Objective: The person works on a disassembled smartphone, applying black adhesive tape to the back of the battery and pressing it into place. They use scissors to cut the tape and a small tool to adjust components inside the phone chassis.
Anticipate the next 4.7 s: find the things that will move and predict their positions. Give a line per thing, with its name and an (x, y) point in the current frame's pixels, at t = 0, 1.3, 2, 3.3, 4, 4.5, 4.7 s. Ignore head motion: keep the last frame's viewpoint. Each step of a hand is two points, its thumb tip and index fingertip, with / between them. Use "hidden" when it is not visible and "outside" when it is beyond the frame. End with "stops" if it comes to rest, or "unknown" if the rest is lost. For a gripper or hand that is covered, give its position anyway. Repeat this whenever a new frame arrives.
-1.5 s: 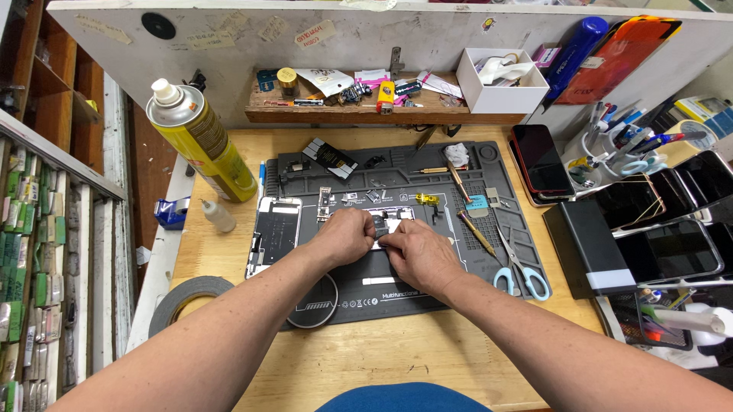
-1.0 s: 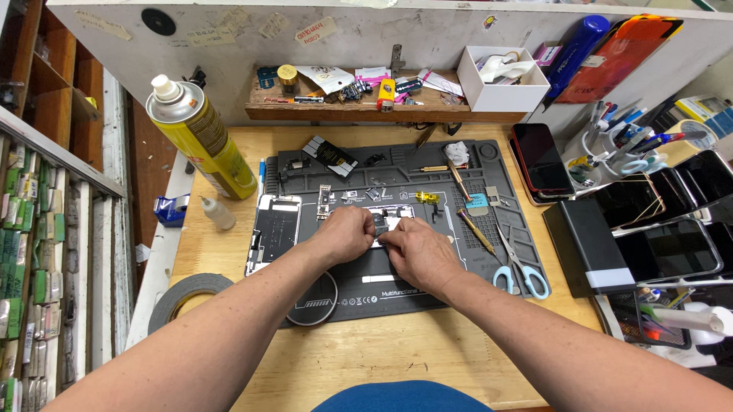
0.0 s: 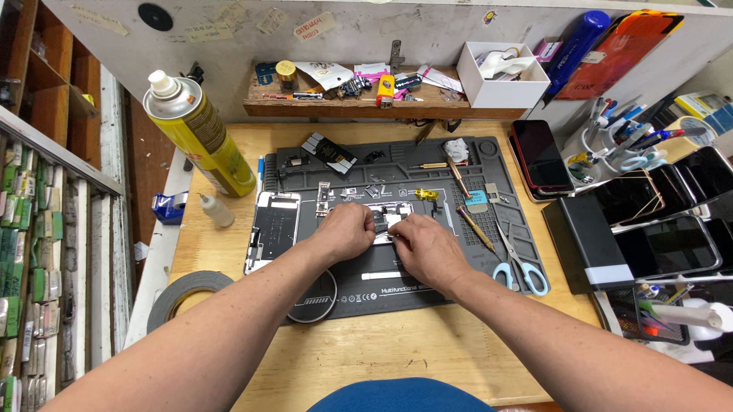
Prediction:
purple smartphone chassis: (385, 220) (384, 219) (370, 218) (380, 216) stops
left hand: (366, 232)/(368, 235) (371, 231)/(368, 231) (378, 235)/(381, 247) (375, 240)/(379, 225) stops
right hand: (396, 238)/(393, 234) (395, 232)/(399, 223) (398, 248)/(395, 204) (388, 241)/(385, 233) stops

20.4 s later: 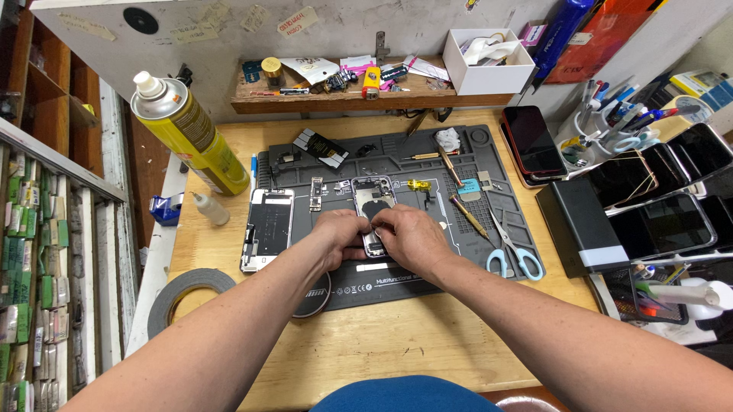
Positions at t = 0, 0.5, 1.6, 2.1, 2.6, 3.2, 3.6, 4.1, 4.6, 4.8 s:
large black tape roll: (192, 304) (192, 304) (192, 304) (192, 304) (192, 304) (192, 304) (180, 312) (221, 257) (319, 199) (315, 201)
small metal tweezers: hidden hidden hidden (398, 227) (384, 232) (367, 239) (343, 237) (341, 232) (362, 215) (370, 207)
left hand: (369, 226)/(369, 224) (374, 232)/(374, 230) (365, 234)/(363, 225) (363, 224)/(361, 226) (282, 230)/(272, 210) (324, 246)/(325, 239) (250, 288)/(218, 275) (220, 227)/(246, 216) (350, 196)/(323, 160) (345, 195)/(331, 155)
right hand: (379, 229)/(376, 225) (381, 229)/(379, 221) (395, 229)/(395, 224) (382, 236)/(392, 223) (365, 229)/(367, 220) (355, 252)/(369, 240) (327, 244)/(336, 243) (304, 208)/(297, 221) (335, 211)/(342, 219) (354, 211)/(350, 208)

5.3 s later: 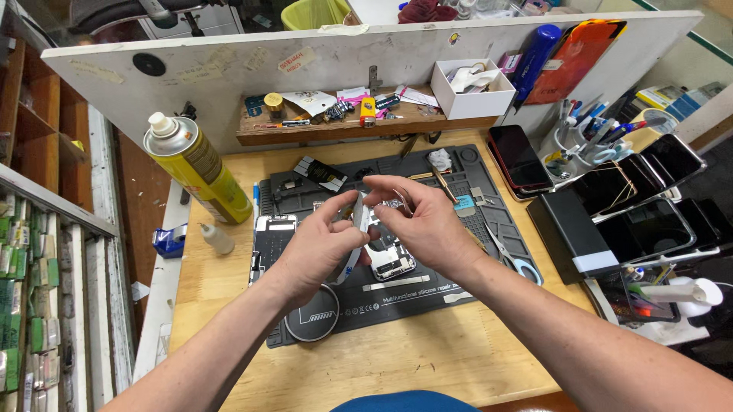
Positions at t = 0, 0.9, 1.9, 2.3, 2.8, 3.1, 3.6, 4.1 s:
purple smartphone chassis: (386, 246) (386, 246) (386, 246) (380, 237) (418, 249) (442, 254) (395, 210) (391, 205)
large black tape roll: (354, 238) (340, 263) (237, 358) stops
small metal tweezers: (404, 205) (382, 197) (407, 250) (433, 263) (458, 273) (463, 257) (456, 256) (454, 261)
left hand: (363, 238)/(353, 195) (366, 232)/(372, 229) (254, 276)/(247, 269) (349, 228)/(368, 210) (369, 248)/(400, 243) (386, 279)/(399, 223) (359, 186)/(367, 203) (339, 174)/(370, 192)
right hand: (378, 209)/(368, 183) (370, 208)/(356, 191) (388, 223)/(386, 210) (417, 234)/(418, 220) (440, 236)/(443, 226) (452, 216)/(455, 207) (439, 216)/(442, 204) (438, 223)/(441, 212)

